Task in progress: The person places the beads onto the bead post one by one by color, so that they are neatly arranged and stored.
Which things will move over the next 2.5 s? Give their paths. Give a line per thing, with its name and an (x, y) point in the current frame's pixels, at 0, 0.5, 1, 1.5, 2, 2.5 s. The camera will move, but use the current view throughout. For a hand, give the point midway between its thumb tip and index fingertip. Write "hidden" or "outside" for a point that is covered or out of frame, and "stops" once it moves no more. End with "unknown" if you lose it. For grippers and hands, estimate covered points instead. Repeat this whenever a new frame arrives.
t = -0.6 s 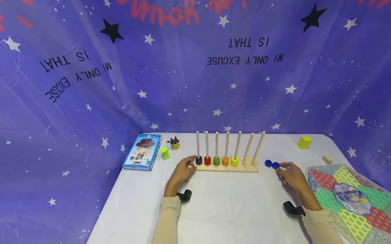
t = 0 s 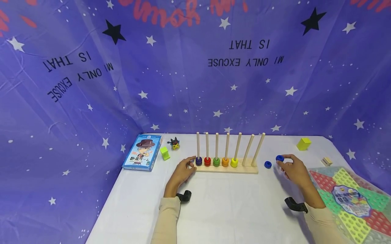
blue bead: (280, 159) (265, 127) (254, 135) (243, 164) stops
right hand: (279, 158) (264, 129) (252, 135) (272, 138) (268, 165) (269, 161)

